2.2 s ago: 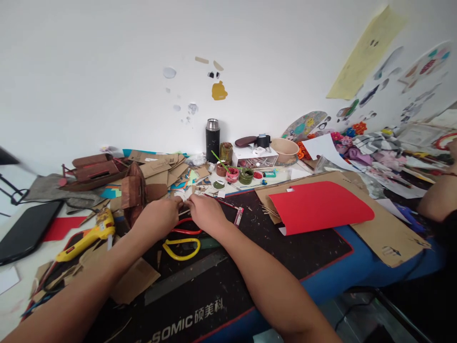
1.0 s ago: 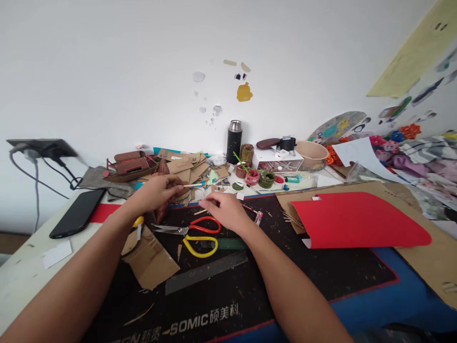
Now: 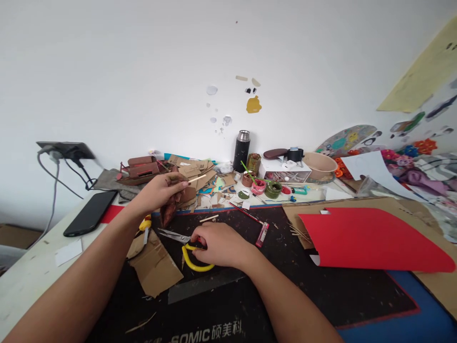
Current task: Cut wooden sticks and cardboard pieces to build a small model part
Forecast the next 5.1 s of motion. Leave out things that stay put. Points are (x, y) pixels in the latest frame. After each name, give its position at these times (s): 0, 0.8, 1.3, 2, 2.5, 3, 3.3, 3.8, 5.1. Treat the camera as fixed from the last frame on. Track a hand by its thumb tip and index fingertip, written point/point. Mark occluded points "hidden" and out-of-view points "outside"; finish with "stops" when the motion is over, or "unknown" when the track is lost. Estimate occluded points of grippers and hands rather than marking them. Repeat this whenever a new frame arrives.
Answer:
scissors with red and yellow handles: (189, 245) (204, 208) (205, 214) (227, 199) (214, 212) stops
thin wooden stick: (195, 178) (186, 165) (190, 163) (162, 146) (190, 164) (206, 185) stops
left hand: (194, 184)/(185, 189) (186, 173)/(182, 174) (193, 173)/(190, 175) (164, 159)/(161, 161) (189, 173)/(183, 173) (202, 187)/(199, 189) (202, 189)/(199, 191) (204, 190)/(200, 192) (202, 190)/(204, 192)
right hand: (195, 252)/(193, 245) (207, 207)/(206, 206) (209, 205)/(201, 220) (234, 187)/(208, 196) (208, 206)/(196, 209) (200, 212)/(199, 211) (200, 210)/(201, 211) (201, 209)/(206, 215) (200, 211)/(207, 215)

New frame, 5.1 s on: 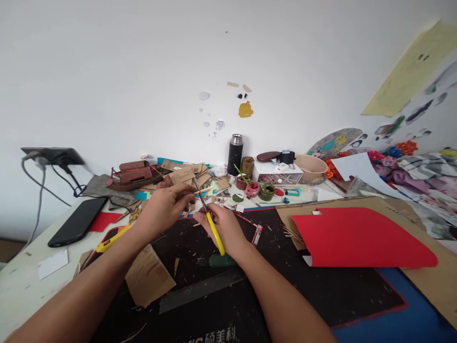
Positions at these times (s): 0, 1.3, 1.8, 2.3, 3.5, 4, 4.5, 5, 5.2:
scissors with red and yellow handles: (208, 215) (210, 216) (210, 215) (210, 215) (211, 214) (209, 218) (210, 218) (233, 198) (228, 199)
thin wooden stick: (201, 191) (197, 194) (201, 192) (202, 191) (201, 189) (200, 190) (196, 191) (175, 166) (185, 173)
left hand: (195, 194)/(197, 197) (194, 184)/(190, 196) (209, 205)/(209, 208) (214, 205)/(209, 208) (191, 193)/(187, 198) (193, 193)/(193, 201) (190, 192)/(188, 200) (172, 175)/(170, 184) (178, 180)/(177, 187)
right hand: (193, 216)/(200, 220) (205, 214)/(210, 221) (205, 216)/(206, 219) (204, 215)/(201, 213) (194, 215)/(200, 217) (198, 217)/(202, 219) (196, 219)/(202, 219) (222, 189)/(221, 194) (218, 191)/(217, 197)

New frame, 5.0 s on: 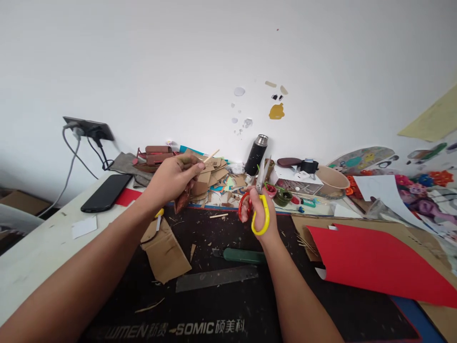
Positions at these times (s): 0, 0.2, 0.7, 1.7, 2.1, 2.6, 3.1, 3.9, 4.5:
scissors with red and yellow handles: (258, 197) (254, 198) (232, 210) (230, 210) (229, 210) (230, 211) (229, 211) (231, 213) (227, 216)
thin wooden stick: (210, 157) (216, 165) (218, 168) (223, 180) (223, 179) (223, 180) (223, 180) (222, 185) (222, 185)
left hand: (207, 166)/(202, 173) (210, 171)/(206, 177) (210, 174)/(208, 177) (215, 184)/(213, 187) (216, 184)/(212, 188) (217, 184)/(212, 189) (217, 184)/(212, 189) (216, 188)/(212, 192) (216, 187)/(214, 193)
right hand: (251, 188)/(245, 192) (247, 189)/(240, 194) (221, 207)/(216, 207) (214, 213)/(214, 209) (214, 213)/(216, 212) (214, 213)/(215, 212) (214, 213)/(215, 212) (216, 209)/(223, 219) (218, 211)/(222, 219)

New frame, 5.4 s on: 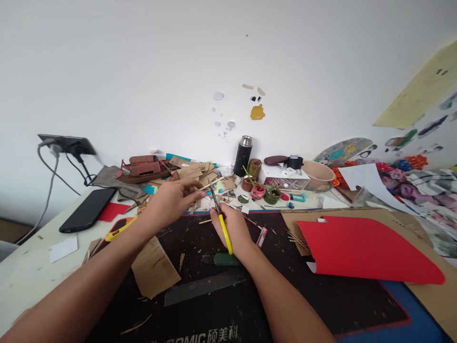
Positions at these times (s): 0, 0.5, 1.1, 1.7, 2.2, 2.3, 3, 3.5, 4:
scissors with red and yellow handles: (221, 216) (217, 221) (216, 219) (216, 221) (214, 224) (214, 225) (221, 216) (217, 219) (217, 218)
left hand: (207, 192)/(202, 193) (198, 190)/(200, 194) (199, 191)/(197, 197) (200, 197)/(199, 202) (205, 196)/(190, 205) (207, 195)/(190, 204) (207, 191)/(202, 202) (202, 192)/(201, 197) (196, 199)/(200, 202)
right hand: (212, 211)/(215, 219) (208, 216)/(211, 224) (199, 219)/(207, 224) (200, 219)/(205, 224) (205, 219)/(205, 222) (206, 218)/(206, 221) (209, 211)/(212, 219) (204, 216)/(210, 222) (199, 218)/(206, 220)

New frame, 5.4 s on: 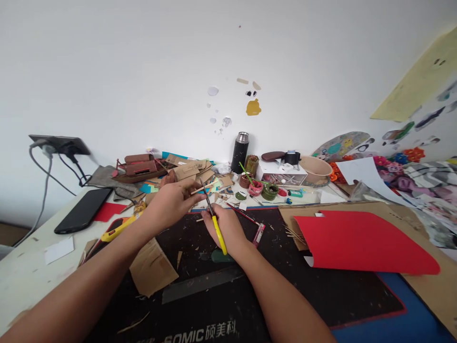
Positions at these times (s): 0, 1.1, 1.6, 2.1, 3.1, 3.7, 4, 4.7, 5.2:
left hand: (203, 193)/(199, 195) (196, 196)/(198, 200) (203, 195)/(201, 205) (203, 193)/(186, 206) (199, 198)/(198, 206) (203, 195)/(191, 203) (206, 194)/(192, 206) (197, 199)/(195, 207) (206, 195)/(194, 207)
right hand: (204, 213)/(206, 218) (195, 216)/(203, 223) (201, 217)/(201, 220) (202, 217)/(202, 217) (196, 218)/(201, 222) (200, 219)/(200, 220) (201, 216)/(202, 218) (198, 219)/(200, 223) (197, 220)/(198, 222)

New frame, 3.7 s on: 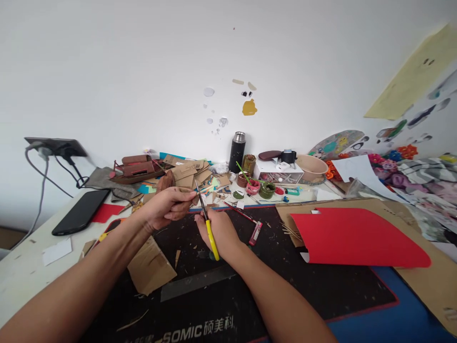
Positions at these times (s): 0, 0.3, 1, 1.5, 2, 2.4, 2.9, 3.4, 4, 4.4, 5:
scissors with red and yellow handles: (207, 221) (210, 219) (209, 219) (207, 221) (208, 220) (207, 219) (206, 224) (206, 222) (201, 228) (189, 236) (190, 243)
thin wooden stick: (204, 190) (207, 189) (205, 191) (203, 190) (205, 188) (202, 189) (203, 195) (205, 192) (164, 149) (191, 172) (202, 192)
left hand: (200, 193)/(188, 202) (202, 192)/(189, 204) (194, 198)/(192, 206) (203, 193)/(191, 205) (200, 192)/(189, 201) (193, 196)/(191, 202) (195, 199)/(191, 209) (203, 194)/(185, 205) (163, 158)/(155, 170) (186, 178)/(179, 190) (194, 193)/(195, 199)
right hand: (198, 217)/(198, 219) (198, 215)/(199, 217) (195, 218)/(197, 222) (194, 219)/(196, 221) (197, 217)/(198, 220) (188, 223)/(197, 224) (186, 223)/(194, 228) (195, 220)/(197, 221) (185, 227)/(196, 223) (184, 242)/(190, 229) (207, 198)/(205, 199)

